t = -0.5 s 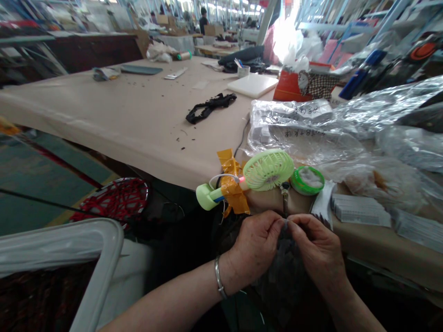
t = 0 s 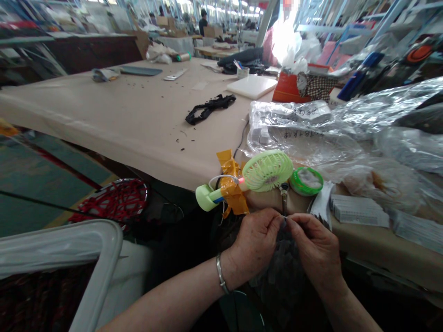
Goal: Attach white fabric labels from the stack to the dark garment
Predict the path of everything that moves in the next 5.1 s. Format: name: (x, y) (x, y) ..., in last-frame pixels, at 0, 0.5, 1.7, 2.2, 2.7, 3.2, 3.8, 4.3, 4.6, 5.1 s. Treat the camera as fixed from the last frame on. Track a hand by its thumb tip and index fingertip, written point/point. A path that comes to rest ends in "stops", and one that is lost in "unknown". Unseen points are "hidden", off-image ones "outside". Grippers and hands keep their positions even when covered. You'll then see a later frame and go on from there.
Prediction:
white fabric label: hidden hidden (301, 272) (304, 276) (310, 281) (307, 285) (300, 283) (297, 282) (306, 285) (297, 278)
white fabric label: hidden hidden hidden (347, 225) (335, 265) (309, 285) hidden hidden hidden hidden
white fabric label: hidden hidden hidden hidden hidden hidden (405, 239) (420, 248) (360, 274) (299, 281)
left hand: (280, 218)/(283, 232) (270, 232)/(276, 227) (313, 254)/(317, 255) (314, 255)/(321, 261) (322, 260)/(330, 268) (329, 271)/(326, 270) (313, 260)/(319, 268) (309, 262)/(314, 267) (319, 266)/(326, 274) (313, 261)/(313, 264)
right hand: (288, 222)/(286, 223) (334, 238)/(336, 223) (347, 238)/(344, 221) (358, 239)/(351, 228) (346, 284)/(336, 281) (314, 305)/(304, 304) (408, 261)/(409, 242) (434, 266)/(422, 255) (358, 273)/(352, 274) (312, 283)/(297, 285)

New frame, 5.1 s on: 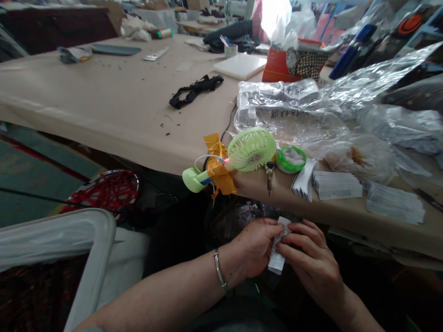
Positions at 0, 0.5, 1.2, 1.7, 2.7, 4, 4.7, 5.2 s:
white fabric label: (278, 245) (279, 248) (278, 256) (274, 254) (266, 243) (269, 201) (268, 210) hidden
left hand: (292, 230)/(292, 232) (294, 227)/(298, 236) (298, 240)/(294, 259) (294, 241)/(290, 253) (283, 227)/(281, 239) (263, 199)/(269, 210) (263, 207)/(268, 220) (252, 218)/(258, 214)
right hand: (291, 249)/(278, 251) (301, 244)/(299, 233) (288, 250)/(281, 233) (286, 241)/(280, 221) (279, 226)/(280, 228) (271, 200)/(272, 206) (276, 215)/(276, 213) (291, 167)/(290, 155)

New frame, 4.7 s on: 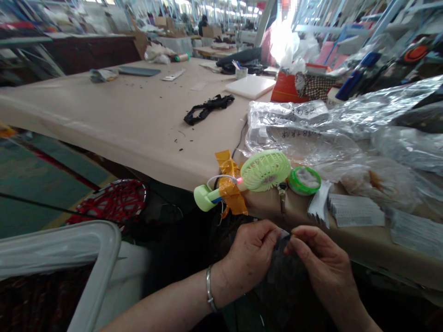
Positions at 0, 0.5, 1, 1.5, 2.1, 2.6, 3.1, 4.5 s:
white fabric label: hidden hidden hidden (322, 253) (308, 263) (311, 270) (305, 269) (301, 271)
white fabric label: hidden hidden hidden hidden (352, 227) (313, 271) hidden hidden
left hand: (278, 232)/(282, 247) (263, 242)/(269, 236) (275, 257)/(281, 264) (323, 238)/(329, 250) (314, 246)/(320, 252) (325, 253)/(322, 259) (313, 249)/(319, 260) (313, 251)/(316, 262)
right hand: (293, 243)/(292, 240) (306, 190)/(304, 176) (326, 234)/(324, 220) (336, 277)/(326, 275) (360, 243)/(354, 236) (322, 290)/(310, 289) (376, 265)/(393, 242) (320, 280)/(320, 267)

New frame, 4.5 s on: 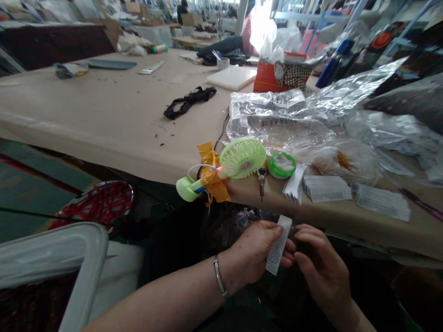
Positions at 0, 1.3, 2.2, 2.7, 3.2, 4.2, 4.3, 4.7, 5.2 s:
white fabric label: (278, 245) (274, 261) (269, 297) (266, 294) (259, 245) (261, 252) (260, 238) (260, 216) (262, 211)
left hand: (288, 227)/(292, 236) (292, 249)/(293, 259) (288, 278)/(290, 289) (280, 263)/(286, 275) (263, 225)/(268, 227) (272, 238)/(273, 254) (270, 236)/(271, 253) (260, 218)/(265, 224) (257, 207)/(261, 217)
right hand: (294, 251)/(294, 239) (289, 249)/(282, 228) (282, 276)/(271, 259) (283, 278)/(280, 244) (259, 278)/(274, 231) (267, 233)/(266, 237) (265, 231)/(265, 238) (265, 214)/(265, 219) (265, 207)/(265, 213)

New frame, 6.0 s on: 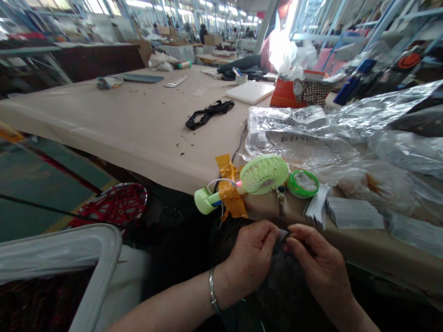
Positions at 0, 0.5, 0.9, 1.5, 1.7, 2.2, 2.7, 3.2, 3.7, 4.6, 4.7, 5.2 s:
white fabric label: hidden hidden (327, 242) (305, 269) (307, 271) (311, 276) (305, 280) (300, 281) (300, 280) (303, 296) (303, 299) (297, 293)
white fabric label: hidden hidden hidden (342, 228) (353, 229) (313, 276) hidden hidden hidden hidden hidden hidden
white fabric label: hidden hidden hidden hidden hidden hidden hidden (402, 254) (301, 283) hidden hidden hidden
left hand: (275, 231)/(280, 244) (272, 248)/(279, 253) (326, 244)/(331, 258) (314, 251)/(321, 256) (315, 251)/(323, 258) (324, 255)/(328, 264) (314, 259)/(321, 267) (310, 258)/(317, 268) (316, 263)/(317, 266) (329, 282)/(328, 300) (330, 287)/(328, 305) (322, 282)/(316, 298)
right hand: (291, 241)/(288, 234) (324, 233)/(320, 219) (338, 266)/(329, 261) (351, 241)/(346, 231) (359, 246)/(354, 242) (324, 293)/(314, 295) (389, 256)/(417, 232) (420, 268)/(409, 253) (309, 287)/(295, 286) (317, 289)/(299, 257) (321, 295)/(300, 268) (312, 286)/(300, 255)

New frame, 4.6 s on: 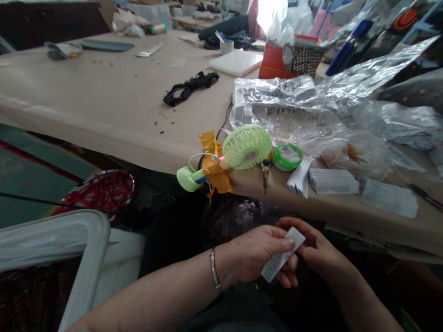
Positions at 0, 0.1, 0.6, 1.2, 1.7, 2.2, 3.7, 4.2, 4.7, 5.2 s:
white fabric label: (282, 255) (282, 256) (277, 253) (266, 244) (258, 239) (262, 215) (266, 203) hidden hidden hidden
white fabric label: hidden hidden hidden hidden hidden hidden hidden hidden (296, 222) (284, 233)
left hand: (304, 240)/(303, 255) (304, 244)/(302, 259) (298, 241)/(293, 254) (286, 229)/(283, 240) (275, 219)/(272, 233) (269, 217)/(270, 231) (259, 200)/(264, 212) (255, 217)/(261, 220) (301, 211)/(301, 218) (291, 217)/(297, 223)
right hand: (295, 248)/(282, 224) (298, 252)/(281, 233) (291, 246)/(282, 222) (284, 233)/(279, 213) (271, 221)/(271, 222) (267, 213)/(269, 219) (268, 208)/(268, 204) (308, 203)/(304, 192) (307, 247)/(298, 245) (325, 205)/(322, 197)

